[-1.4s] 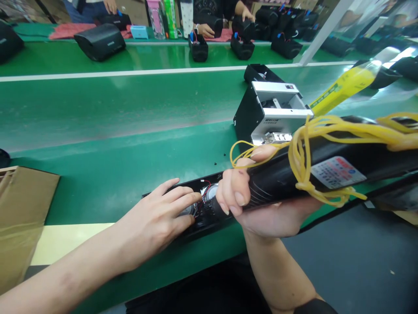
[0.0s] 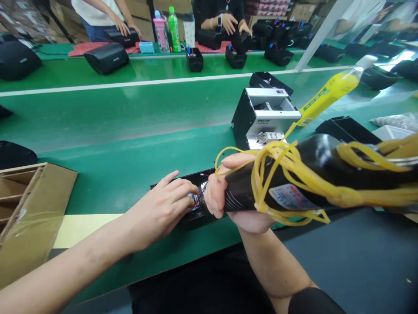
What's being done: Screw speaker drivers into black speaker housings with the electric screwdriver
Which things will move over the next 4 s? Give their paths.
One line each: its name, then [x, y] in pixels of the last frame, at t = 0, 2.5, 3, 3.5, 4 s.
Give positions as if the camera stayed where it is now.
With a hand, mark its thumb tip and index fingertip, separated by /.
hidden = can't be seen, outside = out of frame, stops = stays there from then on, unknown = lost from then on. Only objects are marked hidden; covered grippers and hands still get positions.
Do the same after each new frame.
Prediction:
black electric screwdriver: [287, 179] outside [361, 69] outside hidden
black speaker housing with two drivers: [193, 201] [191, 192] hidden hidden [179, 198]
left hand: [188, 204]/[195, 209] [166, 207]/[173, 187] unknown

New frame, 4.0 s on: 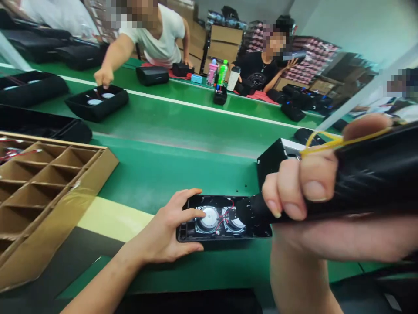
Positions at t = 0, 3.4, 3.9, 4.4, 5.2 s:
black speaker housing with two drivers: [222, 218] [180, 95] [156, 70] stops
yellow backing sheet with black foam strips: [114, 225] [114, 225] [114, 225] [140, 220] [172, 224]
left hand: [200, 244]/[206, 217] [180, 119]/[171, 115] [183, 158]/[177, 151] [79, 255]/[97, 244] [110, 225]/[123, 212]

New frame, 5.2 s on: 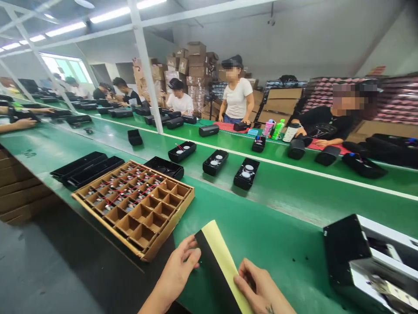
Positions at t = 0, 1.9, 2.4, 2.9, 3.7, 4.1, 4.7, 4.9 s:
yellow backing sheet with black foam strips: [221, 266] [205, 271] [195, 269] [188, 257] [191, 250] stops
thin black foam strip: hidden hidden hidden hidden [225, 244] [238, 244] [294, 274] [292, 279]
round black speaker driver with wire: hidden hidden hidden hidden hidden [125, 204] [239, 258] [241, 267]
left hand: [198, 245]/[196, 237] [187, 238]/[186, 239] [155, 237]/[156, 234] [157, 227]/[161, 232] [136, 205]/[136, 199] [131, 198]/[129, 200] [232, 264]/[243, 270] [236, 278]/[245, 276]

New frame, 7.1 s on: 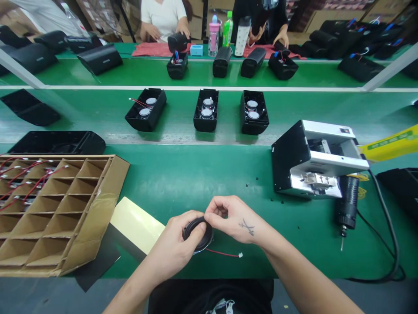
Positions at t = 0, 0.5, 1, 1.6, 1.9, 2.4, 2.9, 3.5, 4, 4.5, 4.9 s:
thin black foam strip: [201, 218] [204, 216] [208, 218] [209, 220] [209, 222] [210, 225] [213, 203] [208, 214] [208, 220] [212, 224] [212, 228]
round black speaker driver with wire: [199, 234] [199, 235] [201, 236] [200, 237] [200, 238] [201, 238] [198, 215] [194, 225] [199, 239] [203, 242] [203, 243]
left hand: [207, 222]/[213, 226] [205, 218]/[212, 230] [201, 218]/[210, 225] [202, 219]/[205, 228] [202, 218]/[207, 225] [203, 220]/[204, 230] [201, 209]/[208, 211] [194, 212]/[200, 213] [197, 221]/[204, 224] [203, 223]/[208, 231] [200, 224]/[206, 232]
right hand: [207, 219]/[209, 223] [206, 220]/[209, 225] [210, 218]/[215, 226] [213, 221]/[217, 230] [213, 224]/[217, 233] [213, 226]/[217, 236] [219, 203]/[220, 210] [216, 216]/[215, 224] [218, 218]/[220, 230] [223, 223]/[224, 236] [222, 228]/[226, 237]

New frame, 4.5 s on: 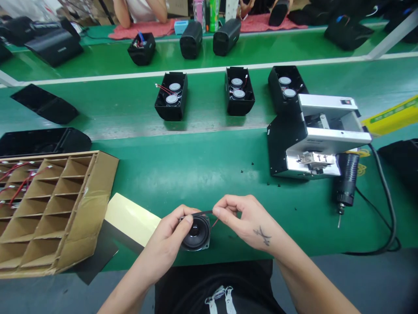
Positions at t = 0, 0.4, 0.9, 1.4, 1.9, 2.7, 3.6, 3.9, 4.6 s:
thin black foam strip: [205, 213] [205, 216] [207, 221] [209, 223] [208, 222] [213, 218] [216, 219] stops
round black speaker driver with wire: [196, 231] [197, 232] [197, 236] [198, 237] [198, 235] [204, 238] [204, 237] [203, 235] [203, 230]
left hand: [195, 213]/[202, 220] [192, 214]/[200, 221] [196, 218]/[198, 227] [202, 220]/[198, 225] [203, 216]/[197, 223] [204, 220]/[213, 216] [201, 217]/[209, 221] [202, 216]/[209, 222] [204, 211]/[205, 215]
right hand: [215, 211]/[218, 224] [215, 216]/[220, 225] [215, 222]/[221, 231] [217, 223]/[221, 233] [212, 225]/[217, 231] [220, 219]/[225, 222] [227, 217]/[232, 228] stops

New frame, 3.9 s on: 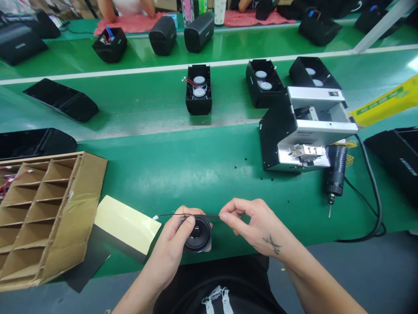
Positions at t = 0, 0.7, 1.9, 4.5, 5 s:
thin black foam strip: [210, 216] [211, 215] [212, 207] hidden [192, 221]
round black speaker driver with wire: [197, 233] [196, 228] [198, 216] hidden [192, 241]
empty black speaker housing: [61, 99] [61, 99] [61, 99] [175, 152] [179, 151]
left hand: [195, 214]/[203, 220] [197, 209]/[199, 213] [199, 204]/[198, 208] unknown
right hand: [221, 214]/[224, 225] [222, 214]/[225, 227] [206, 219]/[207, 213] [213, 161]/[202, 153] [192, 220]/[201, 219]

